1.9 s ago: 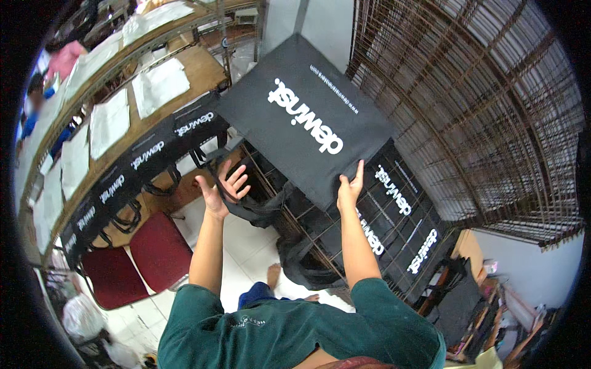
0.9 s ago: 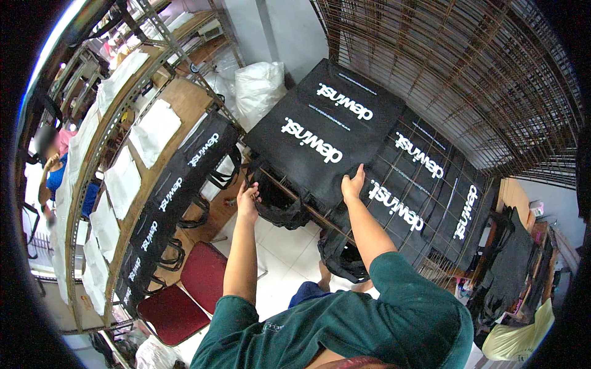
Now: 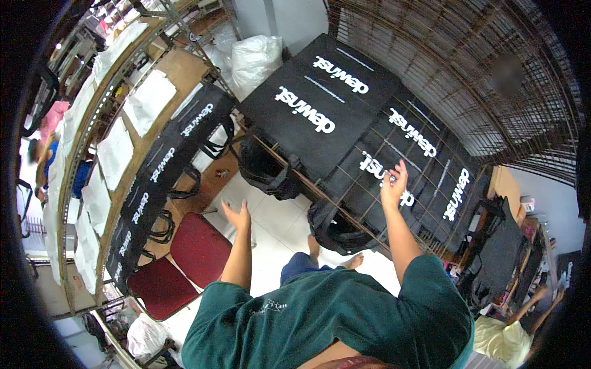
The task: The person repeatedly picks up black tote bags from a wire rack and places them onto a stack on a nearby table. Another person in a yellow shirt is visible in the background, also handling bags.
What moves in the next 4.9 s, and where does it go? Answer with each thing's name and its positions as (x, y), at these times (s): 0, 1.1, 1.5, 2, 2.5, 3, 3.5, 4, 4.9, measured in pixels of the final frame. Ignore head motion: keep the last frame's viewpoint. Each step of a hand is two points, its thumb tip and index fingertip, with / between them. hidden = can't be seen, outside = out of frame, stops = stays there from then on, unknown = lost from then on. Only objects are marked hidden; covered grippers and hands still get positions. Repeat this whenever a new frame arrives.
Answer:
black dewinst tote bag: hidden hidden hidden hidden hidden hidden hidden (535, 296) (510, 272)
left hand: (245, 201)/(223, 199) (333, 263)/(331, 257) (337, 268)/(334, 263) (332, 270)/(329, 266) (335, 267)/(333, 264) (336, 267)/(334, 264) (330, 269)/(328, 268) (328, 267)/(326, 267) (387, 286)/(385, 277)
right hand: (387, 174)/(401, 161) (409, 314)/(413, 305) (411, 308)/(415, 302) (414, 298)/(418, 292) (411, 303)/(415, 298) (409, 305)/(412, 301) (418, 294)/(423, 283) (483, 289)/(491, 283) (517, 285)/(525, 286)

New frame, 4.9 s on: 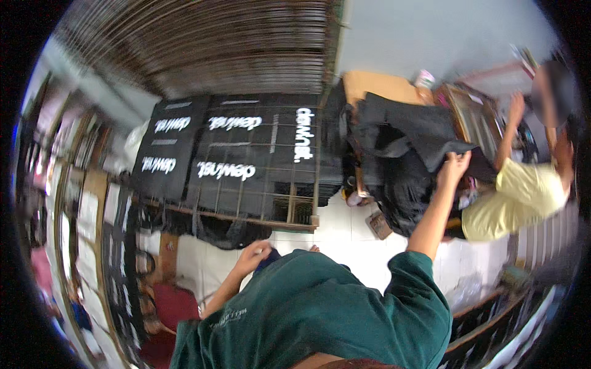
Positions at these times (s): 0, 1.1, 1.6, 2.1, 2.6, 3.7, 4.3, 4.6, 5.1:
black dewinst tote bag: (429, 148) (214, 116) (237, 122) (242, 122) (243, 122) (240, 126) (239, 126) (239, 124) (232, 118)
left hand: (269, 251)/(269, 245) (167, 157)/(186, 156) (197, 164)/(199, 154) (197, 170)/(194, 163) (196, 171)/(199, 166) (236, 188)/(231, 173) (229, 182)/(227, 167) (229, 182)/(229, 167) (233, 227)/(228, 215)
right hand: (450, 151)/(465, 144) (260, 131)/(263, 108) (277, 135)/(282, 121) (278, 135)/(284, 122) (279, 133)/(285, 120) (308, 175)/(315, 164) (344, 202)/(352, 193) (347, 203)/(355, 193) (356, 231)/(360, 220)

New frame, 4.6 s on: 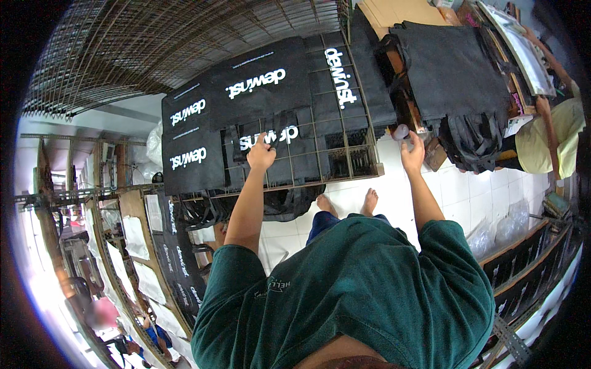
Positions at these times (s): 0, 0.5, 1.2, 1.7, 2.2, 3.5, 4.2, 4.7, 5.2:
black dewinst tote bag: hidden hidden hidden hidden (543, 72) (173, 148) (253, 150) (255, 146) (259, 144)
left hand: (271, 151)/(265, 136) (291, 201)/(283, 190) (316, 248)/(306, 246) (317, 231)/(312, 222) (309, 234)/(309, 224) (239, 237)/(291, 219) (243, 195)/(238, 184) stops
right hand: (405, 144)/(411, 132) (420, 173)/(423, 161) (416, 184)/(414, 172) (428, 185)/(424, 172) (496, 130)/(495, 122) (136, 128)/(111, 99) (320, 147)/(318, 123) (321, 149)/(322, 127) (323, 150)/(326, 132)

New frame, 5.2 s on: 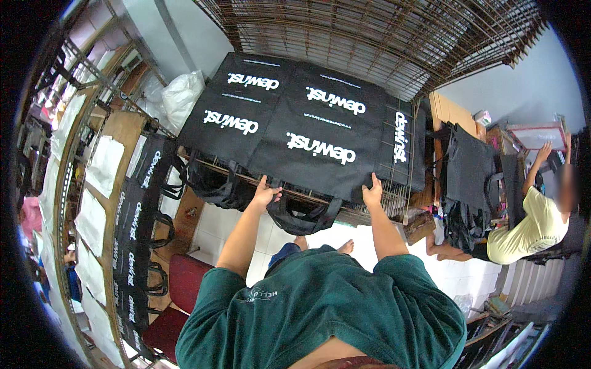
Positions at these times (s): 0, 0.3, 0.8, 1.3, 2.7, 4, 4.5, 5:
left hand: (280, 190)/(265, 176) (276, 190)/(260, 175) (246, 257)/(239, 254) (299, 244)/(289, 240) (312, 248)/(306, 241) (319, 251)/(315, 247) (317, 251)/(317, 249) (320, 249)/(313, 243)
right hand: (365, 186)/(374, 173) (366, 186)/(375, 175) (403, 247)/(410, 240) (404, 233)/(406, 227) (414, 251)/(417, 246) stops

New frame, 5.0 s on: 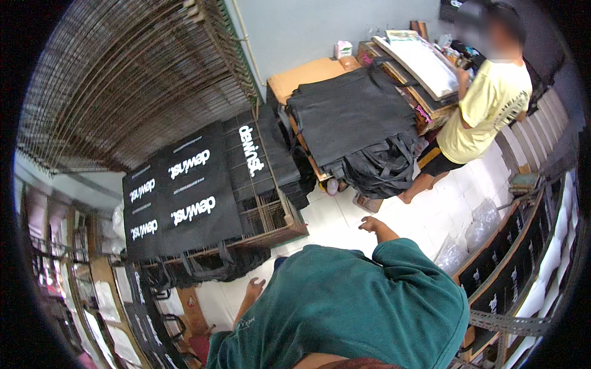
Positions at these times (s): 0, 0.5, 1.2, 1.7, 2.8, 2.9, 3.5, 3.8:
left hand: (264, 279)/(259, 276) (268, 286)/(262, 286) (265, 292)/(257, 293) (270, 314)/(265, 317) (268, 344)/(268, 346) stops
right hand: (358, 229)/(362, 221) (361, 234)/(363, 225) (347, 227)/(348, 222) (315, 233)/(317, 228) (268, 269)/(272, 262) (269, 268)/(272, 262) (283, 260)/(285, 254) (280, 270)/(282, 261)

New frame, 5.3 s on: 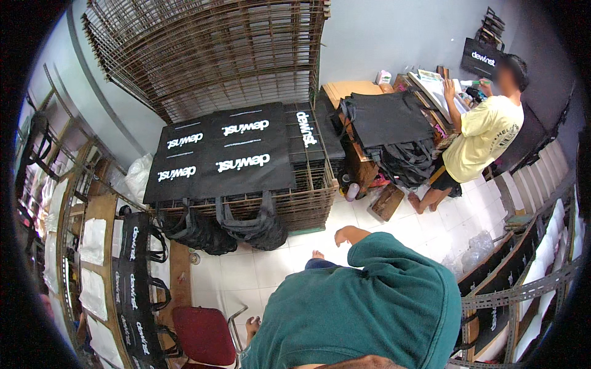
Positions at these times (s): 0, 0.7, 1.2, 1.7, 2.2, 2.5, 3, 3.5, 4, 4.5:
left hand: (258, 316)/(254, 315) (259, 319)/(255, 317) (267, 276)/(260, 275) (274, 248)/(266, 247) (287, 248)/(278, 250) (293, 293)/(286, 298) (278, 266)/(270, 269) (281, 284)/(272, 286) (295, 230)/(291, 230) (325, 204)/(326, 208)
right hand: (338, 247)/(338, 244) (333, 244)/(332, 238) (354, 220)/(351, 215) (385, 219)/(380, 222) (376, 190)/(375, 196) (345, 126)/(329, 109) (423, 131)/(431, 115) (406, 123)/(403, 115) (375, 217)/(374, 215) (383, 213)/(382, 210)

